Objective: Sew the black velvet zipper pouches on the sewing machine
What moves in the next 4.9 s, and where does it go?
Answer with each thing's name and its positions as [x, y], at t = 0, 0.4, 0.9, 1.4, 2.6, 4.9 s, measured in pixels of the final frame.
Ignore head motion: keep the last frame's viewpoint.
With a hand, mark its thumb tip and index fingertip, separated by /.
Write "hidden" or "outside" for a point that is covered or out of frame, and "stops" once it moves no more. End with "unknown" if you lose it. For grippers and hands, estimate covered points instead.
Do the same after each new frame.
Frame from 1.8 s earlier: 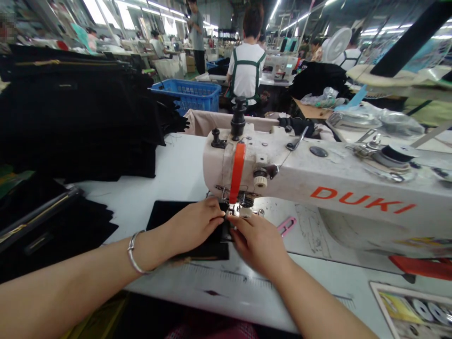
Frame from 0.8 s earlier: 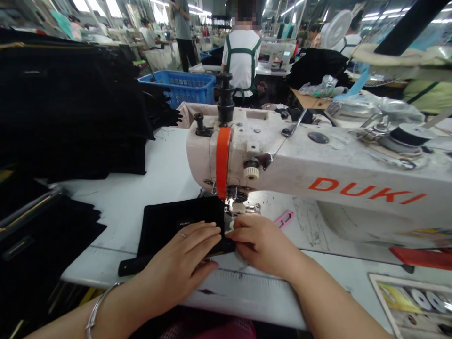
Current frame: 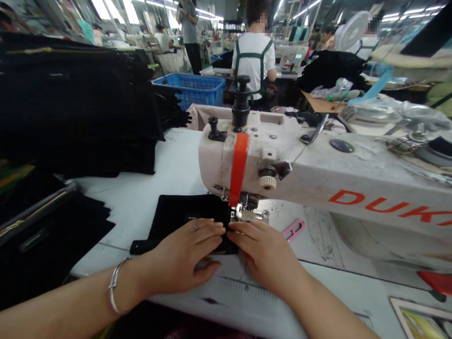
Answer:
black velvet zipper pouch: [187, 222] [191, 208] [197, 192] [193, 198] [187, 191] hidden
left hand: [216, 261]/[226, 241] [223, 236]/[229, 221] [216, 218]/[222, 216] [223, 219]/[226, 222] [221, 210]/[225, 213] outside
right hand: [244, 244]/[226, 237] [243, 237]/[229, 219] [246, 221]/[248, 226] [238, 227]/[231, 227] [238, 226]/[230, 222] unknown

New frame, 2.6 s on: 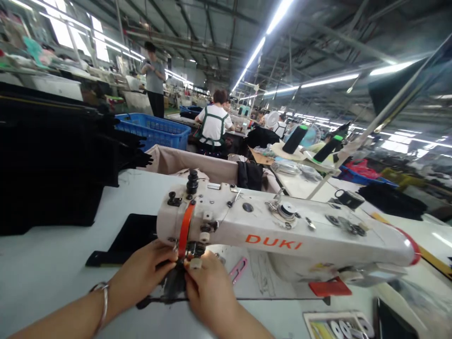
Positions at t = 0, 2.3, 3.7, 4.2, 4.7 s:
black velvet zipper pouch: outside outside outside outside [49, 310]
small stack of black velvet pouches: outside outside outside outside [17, 329]

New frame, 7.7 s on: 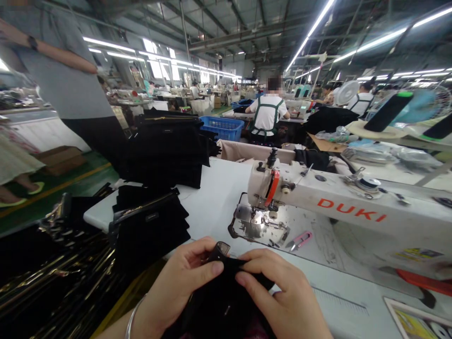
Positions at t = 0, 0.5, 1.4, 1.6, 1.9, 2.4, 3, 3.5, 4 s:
black velvet zipper pouch: [226, 299] [227, 306] [218, 226] [217, 225] [218, 223] stops
left hand: [225, 267]/[228, 259] [228, 264]/[228, 267] [249, 214]/[251, 213] [246, 226]/[255, 218] [246, 224]/[256, 219] [246, 223]/[256, 219] [246, 224]/[256, 219] [243, 238]/[253, 232] [245, 231]/[255, 228]
right hand: [242, 274]/[238, 277] [245, 273]/[250, 282] [255, 236]/[247, 231] [257, 239]/[248, 231] [256, 238]/[246, 231] [256, 240]/[247, 231] [258, 239]/[248, 231] [290, 252]/[266, 238] [254, 252]/[248, 243]

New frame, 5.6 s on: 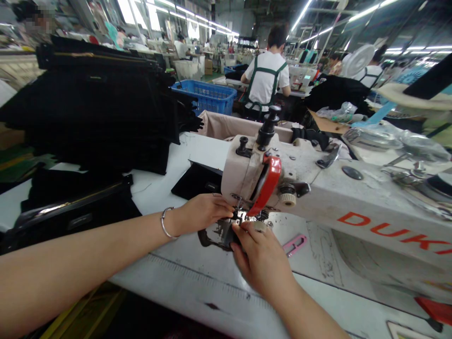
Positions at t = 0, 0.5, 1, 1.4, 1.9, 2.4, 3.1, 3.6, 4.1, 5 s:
black velvet zipper pouch: [202, 188] [201, 183] [198, 261] [198, 254] [205, 243] [203, 244] [205, 241] [206, 237] [209, 224] [219, 189]
left hand: [231, 215]/[236, 218] [224, 204]/[234, 208] [227, 274]/[226, 268] [226, 229]/[235, 220] [207, 301]/[221, 295] [207, 296]/[217, 299] [204, 298]/[215, 304] [207, 289]/[217, 292] [215, 273]/[221, 277] [230, 222]/[234, 224]
right hand: [236, 245]/[233, 225] [237, 244]/[233, 225] [237, 251]/[226, 239] [237, 247]/[227, 233] [236, 310]/[227, 312] [223, 325]/[214, 313] [223, 326]/[215, 311] [225, 322]/[215, 304] [227, 309]/[216, 283] [238, 247]/[234, 228]

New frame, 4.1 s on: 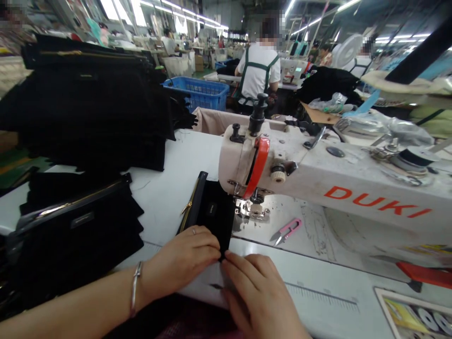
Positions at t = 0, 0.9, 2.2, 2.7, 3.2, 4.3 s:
black velvet zipper pouch: [210, 215] [217, 181] [212, 175] [194, 215] [194, 215] [197, 227]
small stack of black velvet pouches: [80, 229] [80, 229] [80, 229] [86, 238] hidden [80, 206]
left hand: [218, 257]/[224, 261] [229, 212]/[233, 213] [196, 197]/[213, 193] [104, 210]/[96, 193] unknown
right hand: [231, 289]/[220, 266] [238, 234]/[234, 217] [239, 227]/[233, 215] [242, 230]/[234, 219] [242, 229]/[233, 220] [248, 246]/[234, 244]

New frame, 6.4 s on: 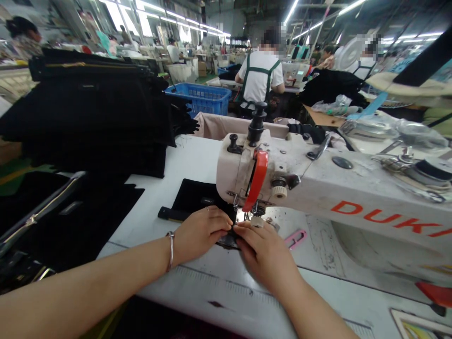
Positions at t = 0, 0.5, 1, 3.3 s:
left hand: [229, 231]/[233, 233] [232, 220]/[234, 221] [232, 215]/[234, 217] [72, 210]/[66, 209]
right hand: [242, 238]/[236, 230] [244, 232]/[235, 220] [244, 231]/[236, 218] unknown

